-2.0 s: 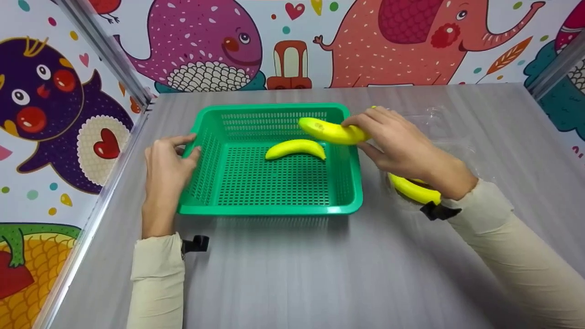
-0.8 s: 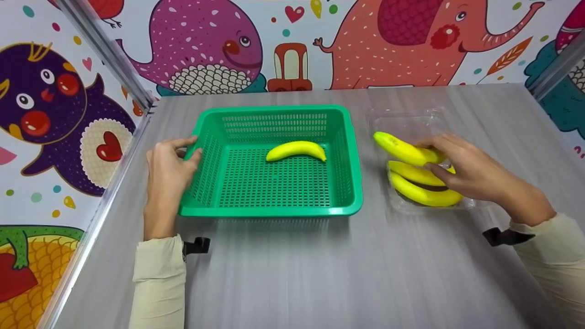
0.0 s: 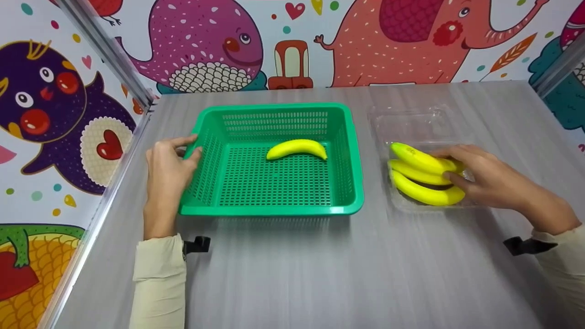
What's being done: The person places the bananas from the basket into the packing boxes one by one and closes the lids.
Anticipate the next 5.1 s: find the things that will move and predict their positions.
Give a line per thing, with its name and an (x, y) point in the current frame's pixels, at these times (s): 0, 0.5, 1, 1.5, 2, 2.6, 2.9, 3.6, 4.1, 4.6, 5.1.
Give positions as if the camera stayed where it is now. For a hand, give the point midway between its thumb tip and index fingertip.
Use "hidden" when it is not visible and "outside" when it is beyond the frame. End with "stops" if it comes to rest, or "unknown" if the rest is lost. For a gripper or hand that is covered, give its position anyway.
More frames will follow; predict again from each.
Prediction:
right hand: (437, 174) (434, 174) (432, 174) (424, 166) (387, 153) (348, 145) (332, 145) (315, 146) (304, 149) stops

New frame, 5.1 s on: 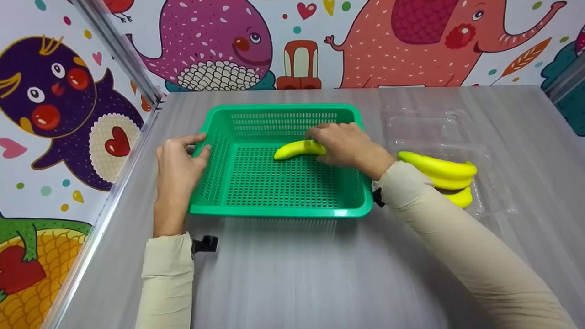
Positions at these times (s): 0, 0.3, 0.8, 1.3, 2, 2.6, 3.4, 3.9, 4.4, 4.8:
curved yellow banana: (304, 147) (305, 149) (307, 154) (305, 153) (303, 146) (313, 142) (365, 131) (389, 139) (414, 156) (427, 169)
right hand: (311, 154) (314, 154) (314, 154) (312, 154) (311, 151) (322, 149) (377, 137) (402, 147) (427, 166) (440, 178)

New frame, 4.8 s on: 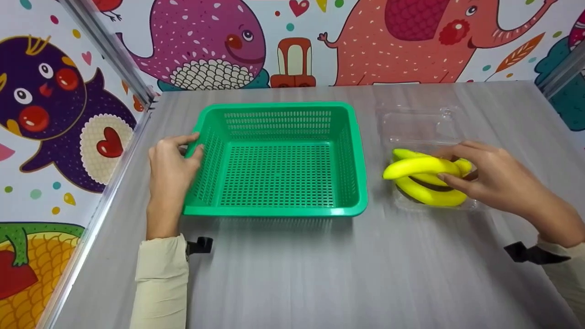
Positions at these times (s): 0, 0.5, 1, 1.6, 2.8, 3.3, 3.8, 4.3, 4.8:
curved yellow banana: (422, 165) (437, 176) (438, 182) (442, 183) (446, 188) stops
left hand: (200, 142) (199, 142) (200, 143) (200, 142) (200, 144) (246, 135) (316, 120) (374, 106) (396, 116)
right hand: (435, 174) (452, 185) (455, 191) (456, 190) (462, 195) (470, 178) (479, 154) (482, 136) (479, 135)

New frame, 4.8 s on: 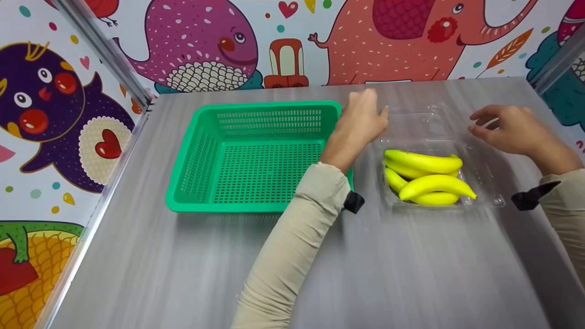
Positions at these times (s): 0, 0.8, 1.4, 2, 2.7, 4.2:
clear plastic clamshell box: (425, 154) (426, 153) (427, 154) (428, 150) (433, 146) (439, 158)
left hand: (383, 113) (389, 126) (382, 132) (381, 121) (386, 124) (390, 130)
right hand: (468, 131) (464, 135) (463, 137) (466, 136) (474, 136) (507, 128)

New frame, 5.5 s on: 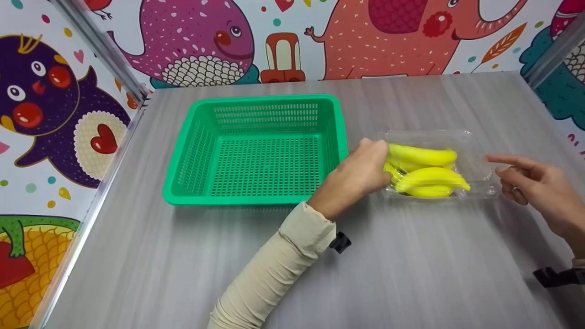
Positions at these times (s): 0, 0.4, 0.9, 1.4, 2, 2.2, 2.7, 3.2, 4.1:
left hand: (385, 175) (383, 177) (391, 193) (389, 199) (387, 195) (389, 196) (391, 198) (391, 198) (402, 223)
right hand: (490, 169) (490, 171) (486, 175) (488, 179) (485, 193) (487, 196) (487, 199) (488, 203) (486, 195)

